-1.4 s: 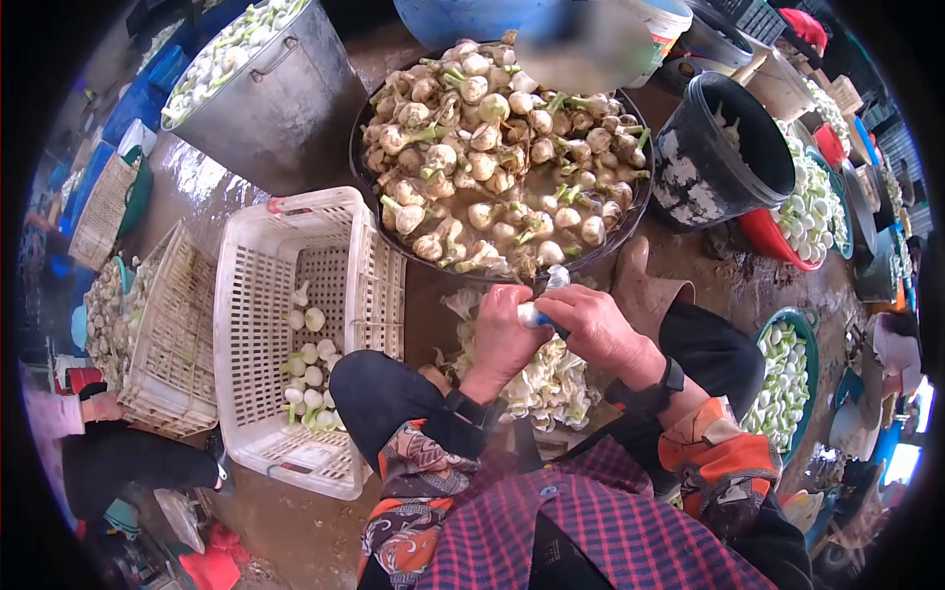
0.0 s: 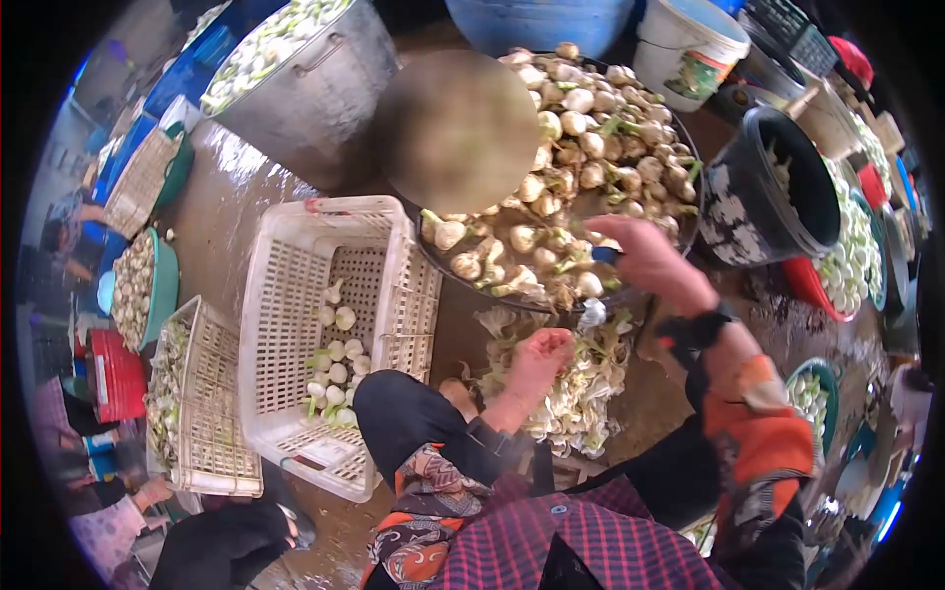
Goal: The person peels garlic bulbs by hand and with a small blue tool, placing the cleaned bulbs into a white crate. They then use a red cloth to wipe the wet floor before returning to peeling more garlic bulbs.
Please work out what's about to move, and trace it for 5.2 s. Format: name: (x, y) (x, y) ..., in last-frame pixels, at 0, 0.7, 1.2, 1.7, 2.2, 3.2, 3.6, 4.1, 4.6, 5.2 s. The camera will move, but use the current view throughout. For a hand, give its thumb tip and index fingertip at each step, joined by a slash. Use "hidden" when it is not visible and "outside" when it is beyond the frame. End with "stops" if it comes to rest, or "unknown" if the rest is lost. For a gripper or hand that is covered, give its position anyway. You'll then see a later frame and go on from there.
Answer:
small blue-handled knife: (604, 255) (573, 275) (564, 306) (590, 293) (579, 320) (557, 353) (598, 279) (603, 254) (575, 301) (588, 313)
garlic bulb: hidden (594, 273) (596, 282) (604, 262) (594, 274) (539, 302) (334, 288) (375, 279) stops
left hand: (572, 347)/(571, 337) (560, 317)/(522, 281) (561, 334)/(536, 298) (515, 301)/(557, 327) (538, 302)/(541, 299) (486, 302)/(527, 283) (317, 331)/(370, 273) (558, 315)/(546, 294) (562, 339)/(526, 294) (560, 346)/(540, 302)
right hand: (624, 253)/(599, 221) (573, 274)/(559, 258) (563, 304)/(553, 291) (601, 303)/(588, 268) (576, 325)/(576, 300) (547, 350)/(545, 314) (599, 284)/(583, 262) (604, 252)/(599, 236) (580, 311)/(571, 282) (592, 311)/(581, 295)

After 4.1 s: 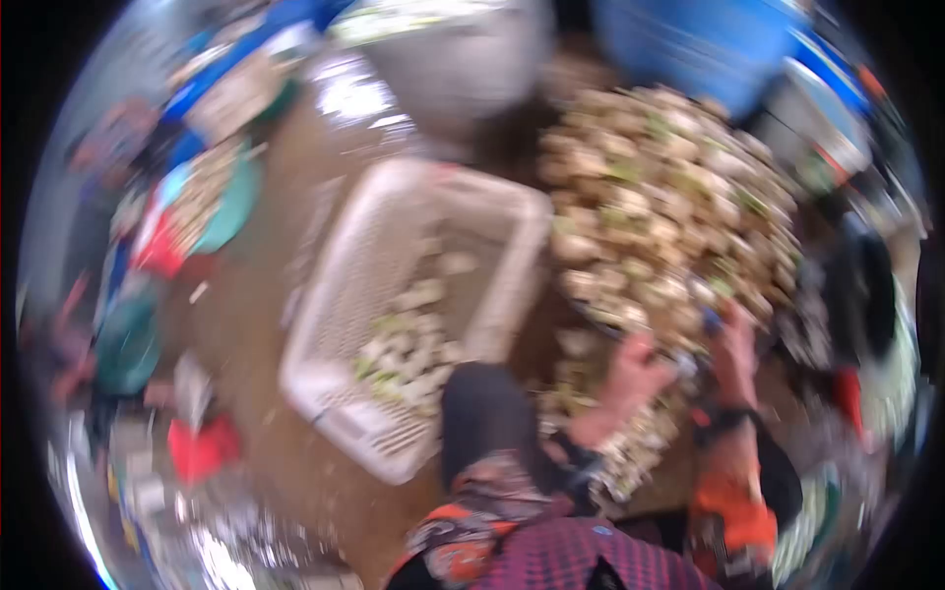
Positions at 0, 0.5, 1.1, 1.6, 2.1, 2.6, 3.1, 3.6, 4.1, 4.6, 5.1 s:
small blue-handled knife: (710, 317) (679, 354) (680, 367) (684, 367) (709, 384) (657, 389) (719, 417) (701, 357) (705, 296) (676, 364) (706, 391)
garlic bulb: hidden (678, 329) (677, 339) (670, 336) (651, 351) (629, 344) (594, 334) (432, 264) (446, 303) stops
garlic bulb: hidden hidden hidden hidden hidden hidden hidden hidden (709, 311) (660, 373) (663, 386)
left hand: (663, 363)/(655, 339) (663, 387)/(647, 336) (654, 392)/(654, 347) (643, 348)/(651, 362) (628, 355)/(644, 362) (640, 346)/(651, 344) (595, 321)/(644, 317) (460, 313)/(545, 271) (645, 352)/(654, 353) (674, 388)/(669, 348) (674, 410)/(672, 357)
right hand: (713, 316)/(711, 299) (684, 366)/(678, 334) (685, 366)/(678, 348) (696, 373)/(688, 350) (713, 374)/(694, 363) (663, 398)/(660, 374) (702, 416)/(690, 407) (708, 360)/(709, 342) (699, 308)/(706, 305) (678, 360)/(681, 338) (696, 383)/(692, 369)

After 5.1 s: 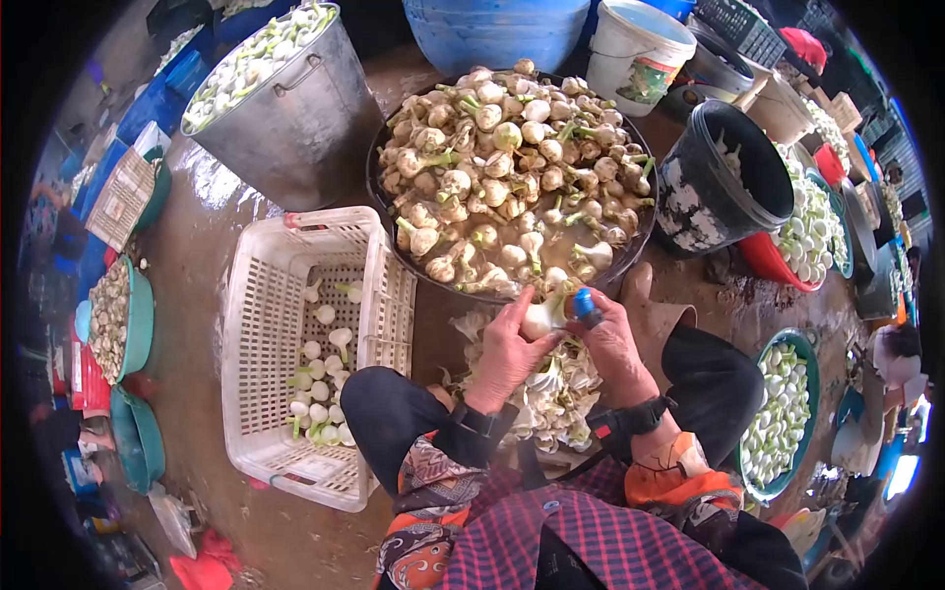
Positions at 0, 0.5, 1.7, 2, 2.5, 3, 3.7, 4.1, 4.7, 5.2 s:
small blue-handled knife: (585, 305) (568, 314) (583, 315) (583, 385) (583, 251) (553, 294) (573, 313) (577, 295) (574, 306) (633, 286)
garlic bulb: (539, 319) (541, 309) (512, 326) (501, 311) (516, 329) (523, 332) (531, 351) (536, 350) (538, 348) (524, 348)
garlic bulb: hidden hidden hidden hidden hidden (529, 307) (540, 313) (549, 307) (547, 300) (522, 310)
left hand: (560, 334)/(534, 289) (521, 299)/(520, 298) (474, 289)/(521, 282) (462, 292)/(507, 275) (509, 298)/(516, 290) (553, 321)/(527, 286) (529, 307)/(535, 307) (545, 326)/(555, 306) (547, 314)/(536, 286) (499, 298)/(530, 287)
right hand: (570, 302)/(561, 292) (557, 310)/(549, 310) (577, 313)/(567, 311) (596, 374)/(596, 372) (586, 252)/(578, 244) (548, 298)/(536, 287) (571, 307)/(564, 293) (576, 290)/(567, 272) (568, 303)/(564, 292) (627, 278)/(608, 275)

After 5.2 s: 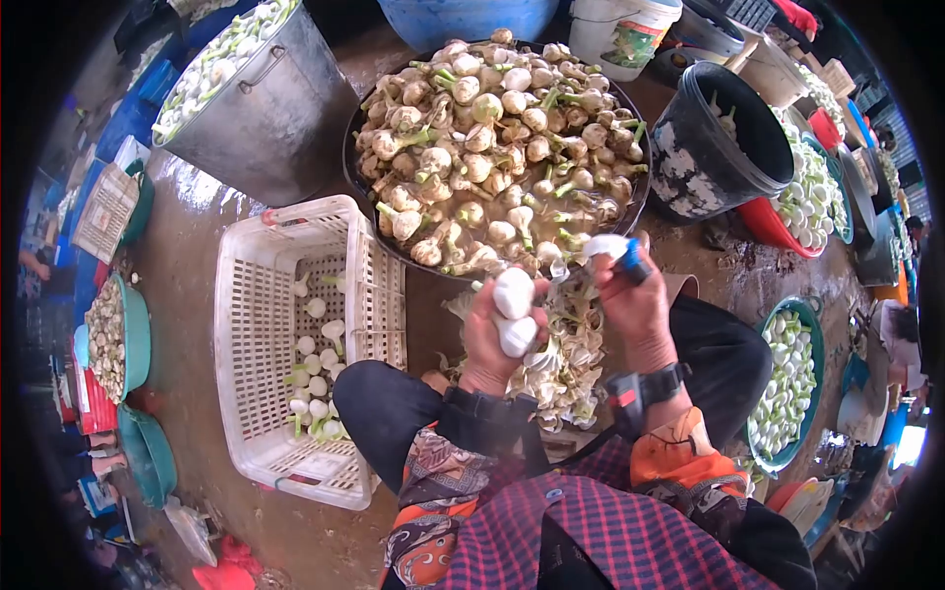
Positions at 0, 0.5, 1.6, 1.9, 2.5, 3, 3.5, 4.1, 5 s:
small blue-handled knife: (631, 261) (567, 243) (547, 290) (557, 288) (556, 298) (564, 294) (574, 295) (555, 307) (567, 336)
garlic bulb: (517, 333) (359, 308) hidden hidden hidden hidden hidden hidden hidden
garlic bulb: (512, 292) (333, 277) hidden hidden hidden hidden hidden hidden hidden
long-stemmed garlic bulb: hidden (551, 251) (528, 303) (524, 301) (522, 296) (526, 285) (530, 293) (530, 302) (542, 305)
left hand: (486, 281)/(519, 267) (305, 319)/(352, 256) (546, 314)/(521, 271) (546, 315)/(522, 272) (526, 294)/(528, 288) (517, 295)/(530, 277) (508, 289)/(536, 279) (512, 290)/(540, 289) (535, 298)/(543, 294)
right hand: (624, 252)/(603, 250) (572, 246)/(562, 236) (543, 294)/(531, 271) (549, 287)/(538, 284) (548, 291)/(537, 284) (561, 281)/(546, 283) (570, 301)/(562, 279) (564, 309)/(545, 286) (564, 327)/(544, 285)

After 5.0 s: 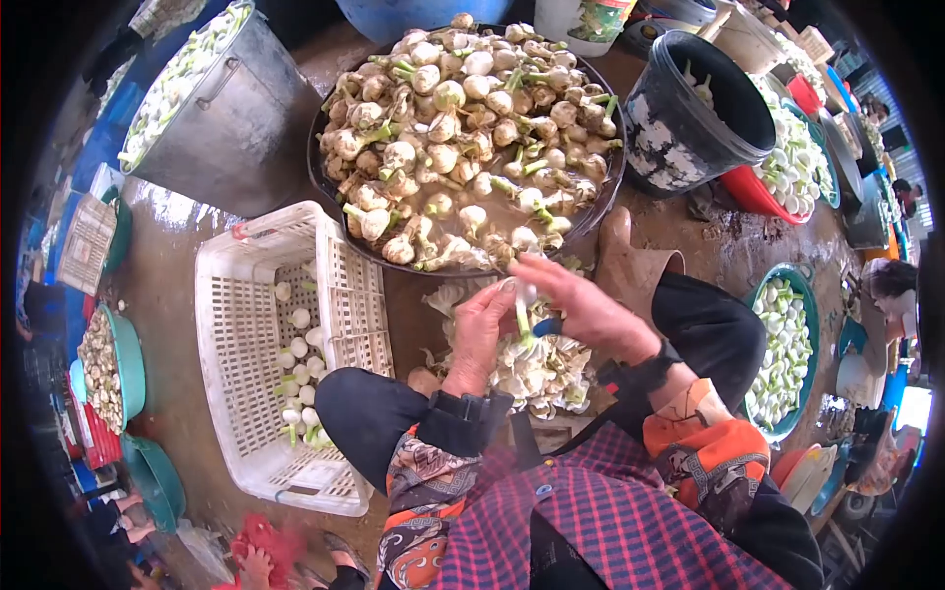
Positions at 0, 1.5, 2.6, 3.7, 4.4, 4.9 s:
small blue-handled knife: (546, 326) (552, 225) (548, 282) (525, 293) (557, 281) (544, 228)
long-stemmed garlic bulb: (518, 295) (513, 315) (511, 332) (506, 328) (501, 335) (513, 342)
garlic bulb: hidden (527, 244) (515, 290) (498, 278) (507, 290) (529, 307)
left hand: (509, 289)/(518, 284) (512, 284)/(497, 261) (518, 298)/(511, 271) (498, 283)/(508, 283) (493, 297)/(512, 284) (524, 315)/(530, 301)
right hand: (542, 317)/(517, 276) (551, 208)/(526, 208) (536, 274)/(528, 272) (527, 301)/(518, 268) (557, 290)/(536, 267) (547, 241)/(546, 225)

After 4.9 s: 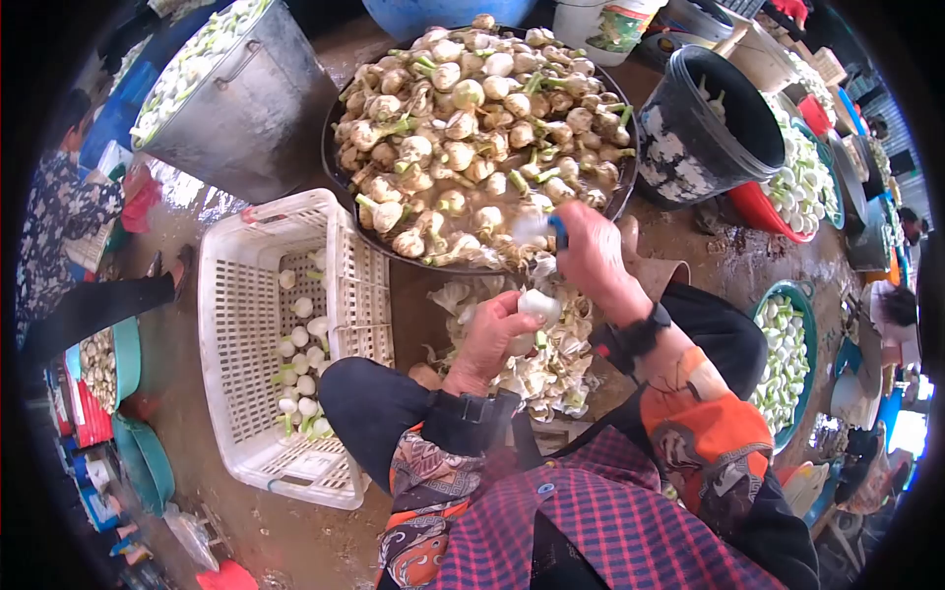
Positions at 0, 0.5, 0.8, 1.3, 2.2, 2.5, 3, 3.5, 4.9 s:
small blue-handled knife: (558, 230) (561, 216) (558, 204) (528, 265) (566, 264) (540, 283) (559, 240) (519, 191) (546, 277)
long-stemmed garlic bulb: (521, 341) (436, 305) (515, 312) (514, 317) (512, 330) (511, 330) (514, 325) (404, 310) (510, 323)
garlic bulb: (539, 307) (285, 266) hidden hidden hidden hidden hidden hidden hidden
garlic bulb: hidden hidden (552, 222) (503, 283) (515, 286) (512, 283) (544, 313) (260, 285) hidden
left hand: (535, 314)/(541, 301) (379, 279)/(409, 244) (520, 278)/(496, 260) (528, 292)/(494, 255) (518, 301)/(517, 269) (509, 296)/(514, 261) (551, 327)/(514, 256) (340, 295)/(374, 246) (496, 277)/(500, 265)
right hand: (560, 243)/(560, 227) (570, 213)/(564, 209) (556, 209)/(550, 200) (520, 253)/(511, 251) (569, 266)/(557, 252) (551, 287)/(536, 266) (565, 261)/(564, 253) (531, 192)/(531, 180) (548, 276)/(529, 250)

